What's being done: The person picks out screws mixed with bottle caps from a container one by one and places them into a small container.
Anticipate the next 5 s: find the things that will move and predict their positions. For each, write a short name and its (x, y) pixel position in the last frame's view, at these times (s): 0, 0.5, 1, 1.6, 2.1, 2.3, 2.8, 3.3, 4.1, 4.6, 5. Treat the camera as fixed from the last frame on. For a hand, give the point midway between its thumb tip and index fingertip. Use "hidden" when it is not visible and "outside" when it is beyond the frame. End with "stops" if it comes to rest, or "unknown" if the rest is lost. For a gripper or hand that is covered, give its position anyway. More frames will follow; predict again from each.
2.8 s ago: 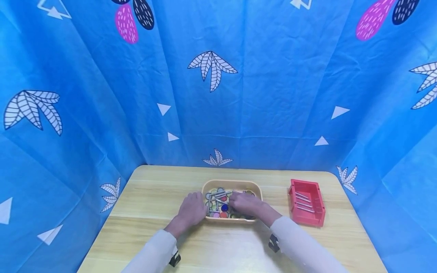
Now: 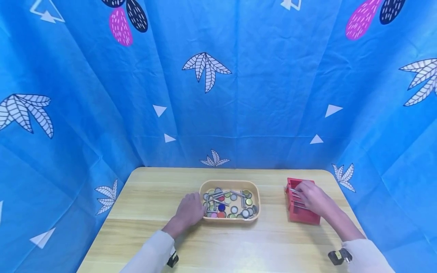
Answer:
long silver screw: (294, 190) (298, 192) (298, 194) (298, 194) (297, 194) (297, 195) hidden hidden hidden hidden (299, 198)
right hand: (295, 193) (300, 196) (299, 197) (300, 200) (300, 200) (300, 201) (299, 201) (294, 189) (280, 180) (264, 178) (254, 182)

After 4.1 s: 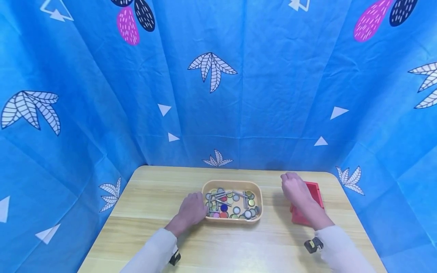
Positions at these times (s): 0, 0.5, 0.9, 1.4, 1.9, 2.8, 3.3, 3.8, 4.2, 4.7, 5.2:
right hand: (283, 182) (267, 179) (257, 183) (247, 192) (243, 193) (242, 195) (242, 194) (241, 193) (241, 194) (242, 194) (246, 195)

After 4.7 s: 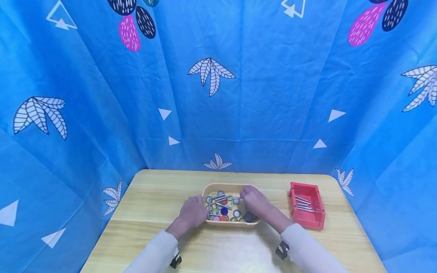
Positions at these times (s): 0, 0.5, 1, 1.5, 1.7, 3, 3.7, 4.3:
long silver screw: (236, 198) (239, 197) (248, 195) (254, 195) (259, 195) (288, 192) (295, 194) (300, 196)
right hand: (242, 197) (246, 197) (252, 197) (259, 195) (263, 195) (289, 196) (301, 196) (303, 198)

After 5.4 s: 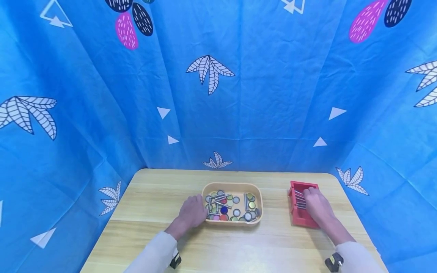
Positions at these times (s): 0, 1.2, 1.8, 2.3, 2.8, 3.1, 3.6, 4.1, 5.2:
right hand: (306, 197) (300, 203) (300, 193) (290, 191) (272, 183) (264, 182) (251, 184) (239, 191) (227, 202)

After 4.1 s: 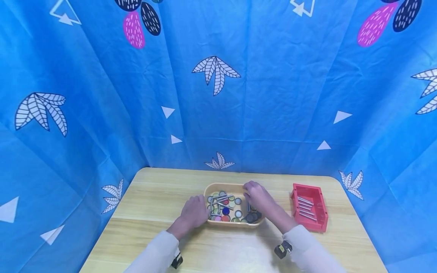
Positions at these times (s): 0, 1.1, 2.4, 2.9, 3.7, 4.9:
long silver screw: (226, 206) (226, 206) (222, 204) (222, 204) (224, 203) (236, 203)
right hand: (242, 192) (229, 202) (223, 209) (224, 209) (226, 206) (240, 205)

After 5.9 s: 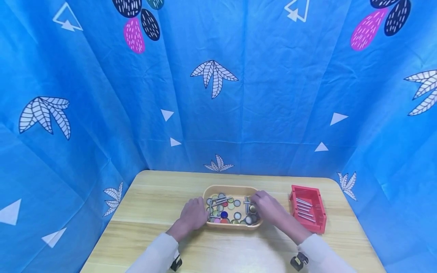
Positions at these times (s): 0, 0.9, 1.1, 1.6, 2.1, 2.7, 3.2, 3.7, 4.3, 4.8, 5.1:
long silver screw: (248, 203) (264, 201) (270, 200) (284, 201) (291, 200) (298, 202) (302, 204) (302, 205) (301, 206) hidden hidden
right hand: (251, 203) (267, 203) (272, 203) (284, 204) (291, 204) (299, 205) (305, 208) (305, 214) (303, 215) (303, 212) (301, 204)

